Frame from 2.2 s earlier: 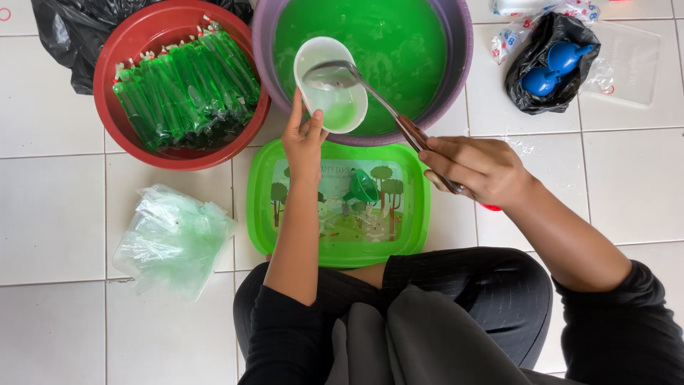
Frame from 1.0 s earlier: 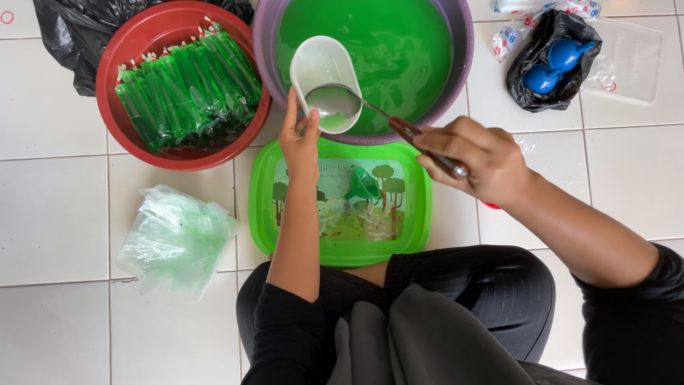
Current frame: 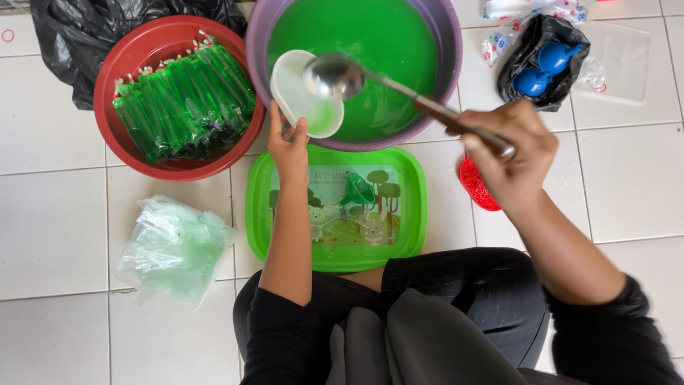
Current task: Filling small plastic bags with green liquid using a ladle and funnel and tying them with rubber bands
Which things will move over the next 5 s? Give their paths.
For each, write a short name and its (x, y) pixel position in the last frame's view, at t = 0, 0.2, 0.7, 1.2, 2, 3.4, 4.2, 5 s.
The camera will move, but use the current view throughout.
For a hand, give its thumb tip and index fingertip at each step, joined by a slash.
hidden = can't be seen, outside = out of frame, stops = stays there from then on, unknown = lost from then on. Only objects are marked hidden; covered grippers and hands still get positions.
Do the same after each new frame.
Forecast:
white oval plastic container: (307, 94) (319, 71) (359, 64) (326, 69) (326, 75) (418, 209) hidden (439, 148)
metal ladle with brown handle: (406, 92) (448, 81) (461, 93) (445, 95) (423, 99) (404, 110) (372, 38) (386, 119)
left hand: (303, 118)/(272, 102) (314, 100)/(276, 77) (342, 82)/(348, 57) (315, 93)/(287, 78) (317, 97)/(292, 79) (402, 220)/(380, 206) (443, 149)/(414, 141) (395, 247)/(389, 220)
right hand: (458, 139)/(462, 116) (498, 131)/(500, 119) (488, 134)/(492, 126) (475, 159)/(481, 145) (447, 176)/(449, 166) (430, 122)/(426, 108) (392, 66)/(382, 48) (397, 121)/(394, 118)

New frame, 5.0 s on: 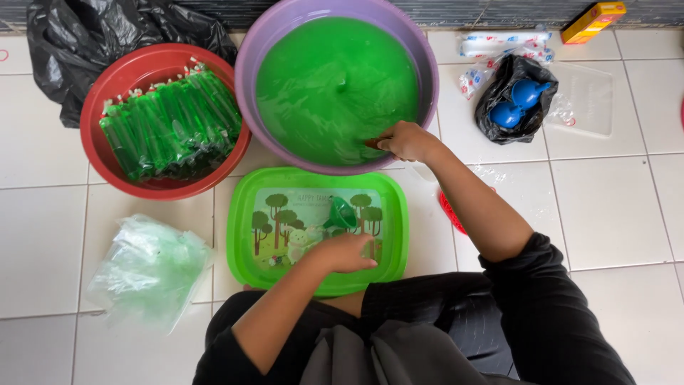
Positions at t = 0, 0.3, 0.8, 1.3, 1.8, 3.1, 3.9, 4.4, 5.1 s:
metal ladle with brown handle: (370, 142) (334, 136) (358, 75) (348, 65) (367, 111) (350, 93) (349, 151) (322, 145) (337, 70)
left hand: (377, 265)/(372, 240) (323, 240)/(308, 217) (334, 248)/(319, 216) (338, 236)/(324, 225) (335, 243)/(322, 223) (332, 239)/(323, 228) (329, 237)/(320, 228) (328, 239)/(319, 225) (335, 236)/(325, 222)
right hand: (380, 144)/(378, 142) (366, 140)/(361, 140) (387, 117)/(388, 98) (390, 98)/(361, 73) (390, 143)/(380, 123) (381, 136)/(360, 100) (383, 178)/(369, 158) (347, 151)/(343, 144) (358, 114)/(364, 89)

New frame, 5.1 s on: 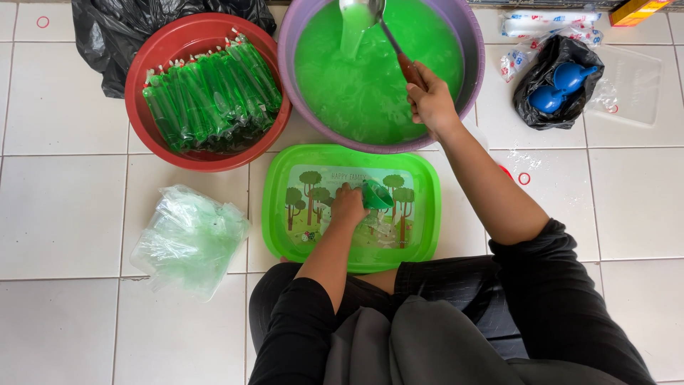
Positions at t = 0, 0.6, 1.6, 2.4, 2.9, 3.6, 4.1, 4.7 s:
metal ladle with brown handle: (391, 41) (406, 108) (400, 38) (446, 123) (387, 111) (405, 63) (415, 100) (388, 130)
left hand: (369, 212)/(359, 198) (364, 207)/(357, 204) (362, 201)/(353, 196) stops
right hand: (410, 87)/(416, 62) (453, 155)/(426, 130) (428, 72)/(407, 46) (469, 145)/(453, 129) (401, 154)/(392, 132) (420, 102)/(411, 79) (435, 139)/(425, 119) (422, 138)/(410, 132)

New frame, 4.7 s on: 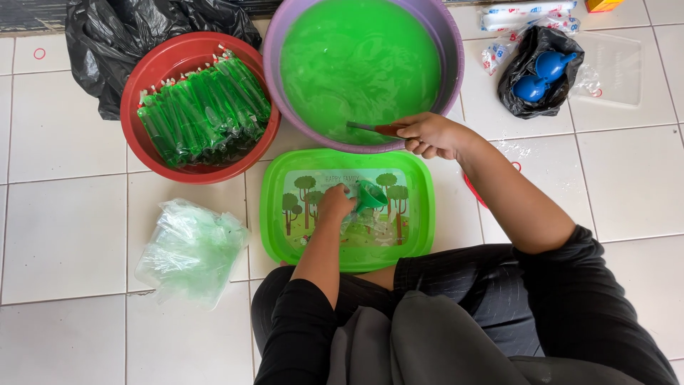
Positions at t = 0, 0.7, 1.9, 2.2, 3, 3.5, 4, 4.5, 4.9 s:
metal ladle with brown handle: (367, 127) (387, 82) (449, 137) (430, 155) (434, 167) stops
green plastic funnel: (370, 196) (370, 196) (370, 196) (370, 196) (367, 201) (369, 196) (409, 146) (398, 152) (399, 154)
small clear plastic bag: (363, 218) (361, 219) (371, 232) (378, 229) (342, 184) (347, 179) (354, 183) stops
left hand: (355, 198)/(347, 193) (355, 201)/(352, 194) (357, 230)/(351, 217) (358, 223)/(358, 223) (343, 171)/(353, 167) (357, 178)/(347, 178) (363, 181)/(356, 176) (363, 182)/(356, 178) (365, 185)/(361, 187)
right hand: (401, 133)/(391, 128) (436, 118)/(427, 98) (449, 203)/(442, 182) (432, 222)/(425, 211) (384, 215)/(384, 210) (378, 209)/(377, 202) (426, 164)/(431, 163) (416, 169)/(420, 169) (420, 167)/(423, 166)

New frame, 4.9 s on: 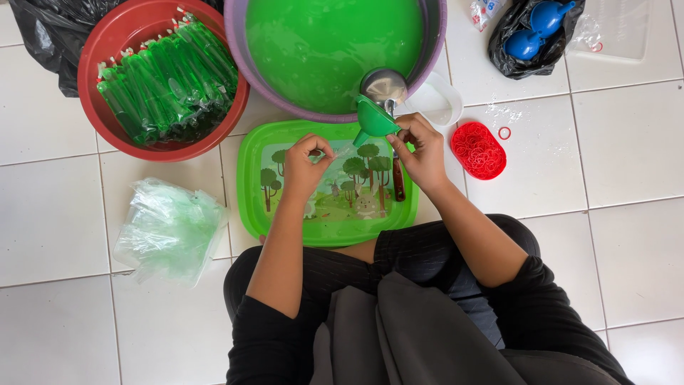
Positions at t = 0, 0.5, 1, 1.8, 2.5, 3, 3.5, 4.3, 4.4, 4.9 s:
metal ladle with brown handle: (393, 128) (393, 128) (393, 128) (393, 128) (393, 128) (393, 128) (393, 128) (372, 141) (376, 134) (393, 107)
green plastic funnel: (373, 120) (366, 126) (370, 126) (371, 131) (357, 133) (350, 138) (320, 119) (329, 112) stops
small clear plastic bag: (328, 158) (330, 163) (331, 162) (328, 166) (346, 171) (340, 173) (317, 153) hidden hidden hidden
left hand: (337, 155)/(331, 157) (338, 158)/(334, 158) (338, 159)/(338, 153) (330, 161)/(331, 157) (355, 159)/(347, 151) (348, 155)/(347, 150) (324, 138)/(323, 132) (332, 135)/(325, 130) (328, 134)/(323, 135) (331, 134)/(326, 139)
right hand: (391, 133)/(394, 132) (381, 141)/(381, 140) (385, 140)/(385, 135) (383, 140)/(383, 134) (367, 154)/(360, 147) (359, 164)/(352, 160) (411, 161)/(416, 149) (385, 171)/(373, 148) (378, 151)/(377, 138) (412, 108)/(408, 107)

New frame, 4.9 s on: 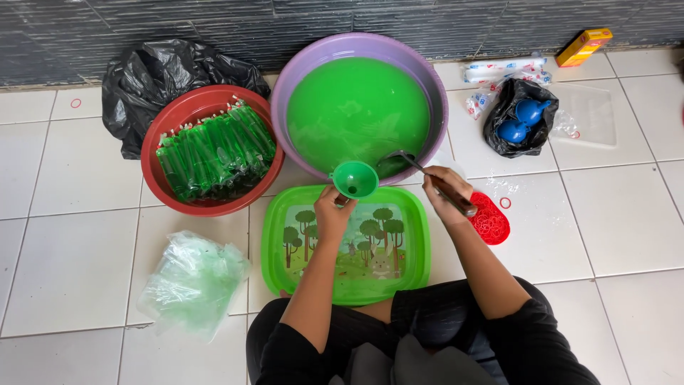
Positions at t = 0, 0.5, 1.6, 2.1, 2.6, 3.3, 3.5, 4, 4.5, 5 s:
metal ladle with brown handle: (421, 170) (424, 147) (429, 120) (426, 122) (433, 119) (436, 133) (429, 151) (444, 124) (417, 154) (422, 156)
green plastic funnel: (354, 180) (352, 178) (344, 169) (357, 156) (358, 149) (354, 147) (351, 147) (338, 142) (330, 140) (320, 146)
small clear plastic bag: hidden hidden (345, 212) (354, 200) (352, 197) (350, 192) (350, 191) (340, 191) (334, 190) (330, 190)
left hand: (355, 195)/(350, 199) (355, 195)/(350, 196) (349, 189)/(340, 186) (360, 172)/(348, 170) (362, 163)/(348, 162) (359, 160)/(344, 161) (356, 163)/(343, 160) (344, 166)/(333, 162) (338, 163)/(328, 158) (332, 168)/(322, 164)
right hand: (426, 175)/(424, 174) (433, 144)/(436, 136) (457, 107)/(456, 109) (456, 106)/(453, 110) (468, 104)/(468, 111) (464, 130)/(464, 133) (442, 166)/(442, 169) (463, 143)/(450, 159) (417, 155)/(419, 158) (435, 148)/(434, 153)

